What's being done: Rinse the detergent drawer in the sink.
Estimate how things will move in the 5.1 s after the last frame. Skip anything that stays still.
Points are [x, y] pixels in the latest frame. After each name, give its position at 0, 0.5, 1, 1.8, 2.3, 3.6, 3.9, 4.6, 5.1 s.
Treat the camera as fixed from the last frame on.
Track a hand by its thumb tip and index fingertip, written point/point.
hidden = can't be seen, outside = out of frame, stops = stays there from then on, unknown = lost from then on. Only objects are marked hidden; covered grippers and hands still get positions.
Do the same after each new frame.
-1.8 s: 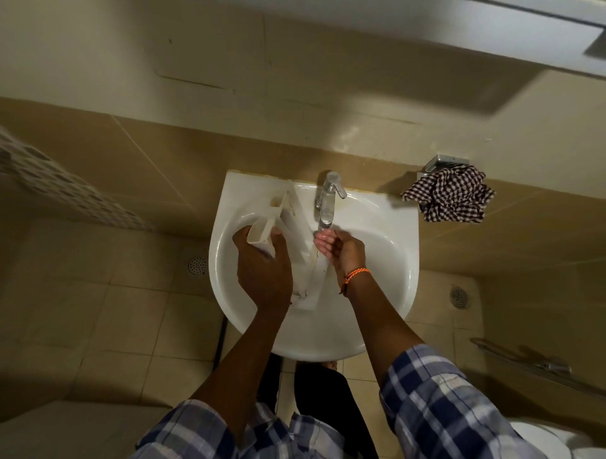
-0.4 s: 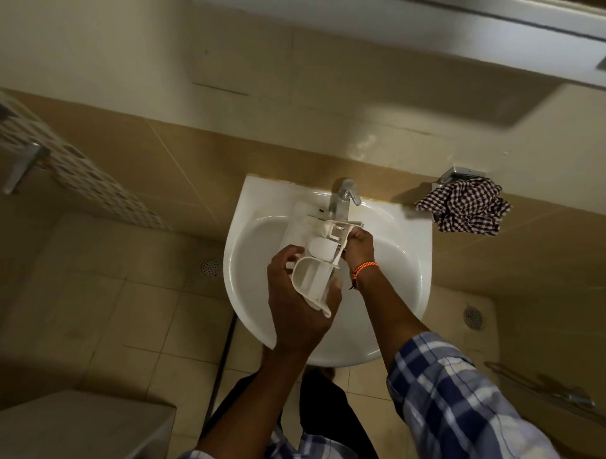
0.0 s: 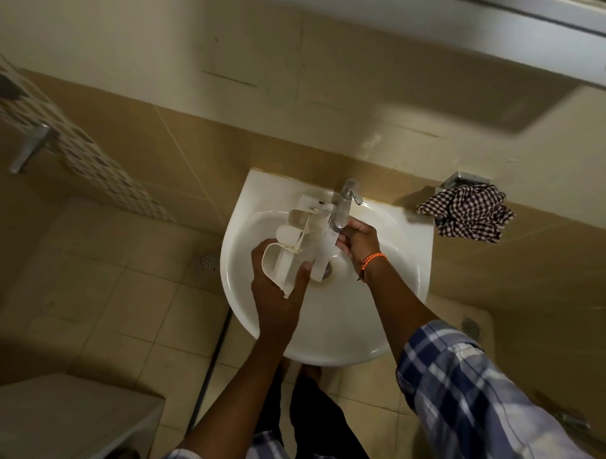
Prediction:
white plastic detergent drawer: [300, 245] [298, 259] [310, 272] [323, 260] [320, 256] [324, 261] [327, 263] [322, 254] [316, 257]
left hand: [308, 260]/[276, 237] [300, 274]/[266, 262] [272, 267]/[268, 263] [270, 240]/[289, 248] [275, 237]/[295, 249] [272, 234]/[287, 241] [280, 236]/[294, 245] [289, 227]/[290, 234] [283, 238]/[279, 241]
right hand: [343, 230]/[336, 222] [333, 240]/[330, 249] [353, 258]/[357, 268] [348, 242]/[338, 236] [329, 252]/[325, 235] [350, 263]/[334, 243] [330, 240]/[344, 249] [340, 240]/[332, 239] [332, 253]/[318, 235]

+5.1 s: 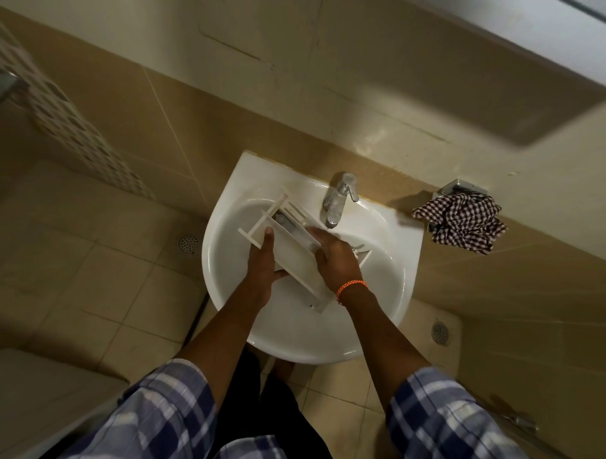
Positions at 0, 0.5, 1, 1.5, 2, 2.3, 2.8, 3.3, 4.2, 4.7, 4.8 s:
white plastic detergent drawer: [305, 252] [301, 252] [295, 251] [305, 255] [316, 273] [319, 265] [315, 260] [316, 254] [310, 251] [320, 246] [321, 247]
left hand: [272, 228]/[267, 231] [264, 228]/[262, 231] [274, 224]/[262, 224] [279, 220]/[270, 219] [280, 223]/[292, 244] [295, 230]/[294, 237] [291, 233]/[289, 225] [298, 233]/[297, 226] [289, 232]/[291, 224] [297, 236]/[298, 228] [300, 235]/[301, 227]
right hand: [321, 249]/[309, 229] [323, 249]/[319, 237] [332, 254]/[324, 242] [346, 253]/[338, 247] [330, 245]/[332, 233] [348, 252]/[348, 251] [342, 254]/[348, 245] [326, 268]/[329, 251] [323, 255]/[328, 226] [316, 271]/[312, 257] [314, 274]/[310, 263]

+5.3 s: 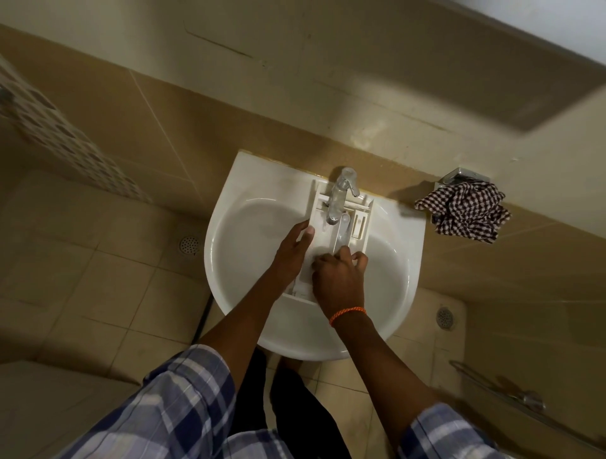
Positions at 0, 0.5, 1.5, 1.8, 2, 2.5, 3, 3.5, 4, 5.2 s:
white plastic detergent drawer: [331, 241] [321, 239] [305, 247] [305, 244] [308, 251] [316, 267] [322, 267] [324, 273] [300, 255] [299, 259]
left hand: [311, 229]/[308, 220] [296, 236]/[298, 226] [284, 224]/[291, 224] [284, 224]/[290, 224] [285, 234]/[286, 260] [291, 261]/[302, 269] [305, 276]/[319, 280] [307, 278]/[318, 277] [299, 278]/[297, 265] [278, 263]/[279, 253]
right hand: [320, 275]/[318, 270] [312, 268]/[305, 250] [329, 259]/[320, 243] [322, 279]/[315, 267] [332, 261]/[331, 249] [339, 252]/[333, 231] [337, 243]/[330, 233] [337, 240]/[329, 232] [338, 235]/[336, 228] [352, 268]/[352, 258]

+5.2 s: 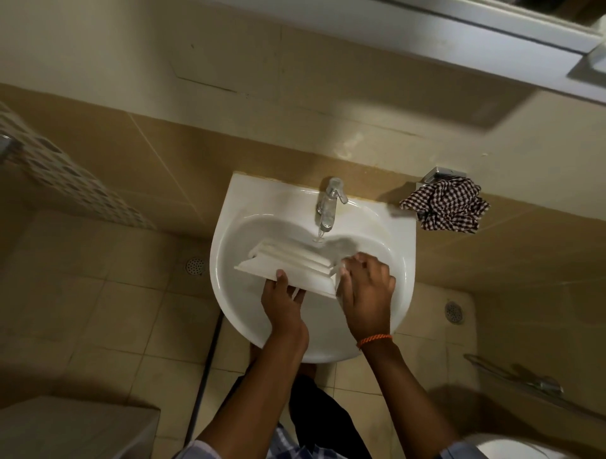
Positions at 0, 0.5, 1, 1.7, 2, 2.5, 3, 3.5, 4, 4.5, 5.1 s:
white plastic detergent drawer: [298, 267] [310, 261] [317, 250] [323, 250] [329, 251] [330, 255] [326, 257] [322, 249] [320, 244] [322, 247] [310, 244]
left hand: [279, 273]/[279, 264] [285, 279]/[288, 266] [304, 254]/[300, 249] [303, 250]/[307, 249] [298, 246]/[311, 250] [292, 246]/[307, 247] [287, 249]/[304, 252] [285, 244]/[299, 250] [286, 242]/[303, 252] [283, 245]/[298, 248] [281, 239]/[289, 244]
right hand: [348, 270]/[347, 261] [353, 257]/[376, 242] [356, 251]/[368, 248] [319, 265]/[330, 240] [299, 257]/[310, 230] [301, 256]/[304, 227] [295, 261]/[304, 234] [291, 247]/[305, 218] [298, 258]/[322, 241] [289, 239]/[288, 203] [326, 271]/[332, 243]

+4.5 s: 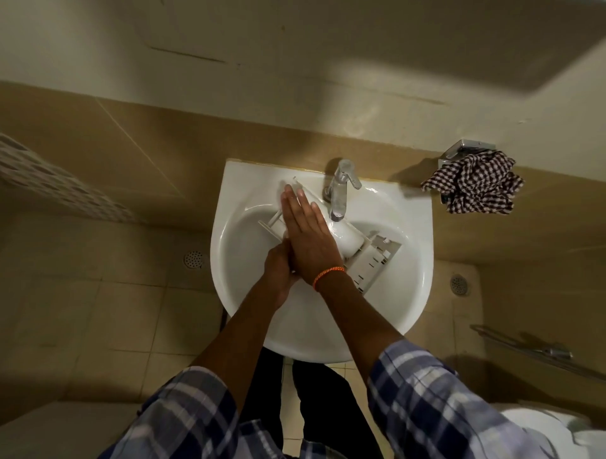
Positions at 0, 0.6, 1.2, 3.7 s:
white plastic detergent drawer: [334, 238] [321, 236] [297, 240] [307, 252]
left hand: [291, 238]/[307, 241] [288, 233]/[296, 237] [282, 241]/[269, 228] [357, 278]/[293, 252]
right hand: [297, 232]/[293, 192] [341, 265]/[346, 233] [316, 272]/[332, 240] [346, 266]/[335, 250]

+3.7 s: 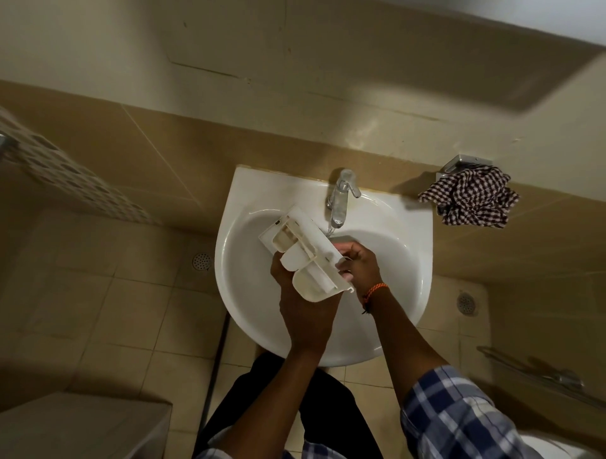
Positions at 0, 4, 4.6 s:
white plastic detergent drawer: [306, 256] [312, 264] [289, 263]
left hand: [351, 282]/[291, 254] [334, 293]/[298, 262] [301, 291]/[288, 270]
right hand: [344, 273]/[334, 256] [334, 228]/[329, 235] [351, 227]/[355, 249]

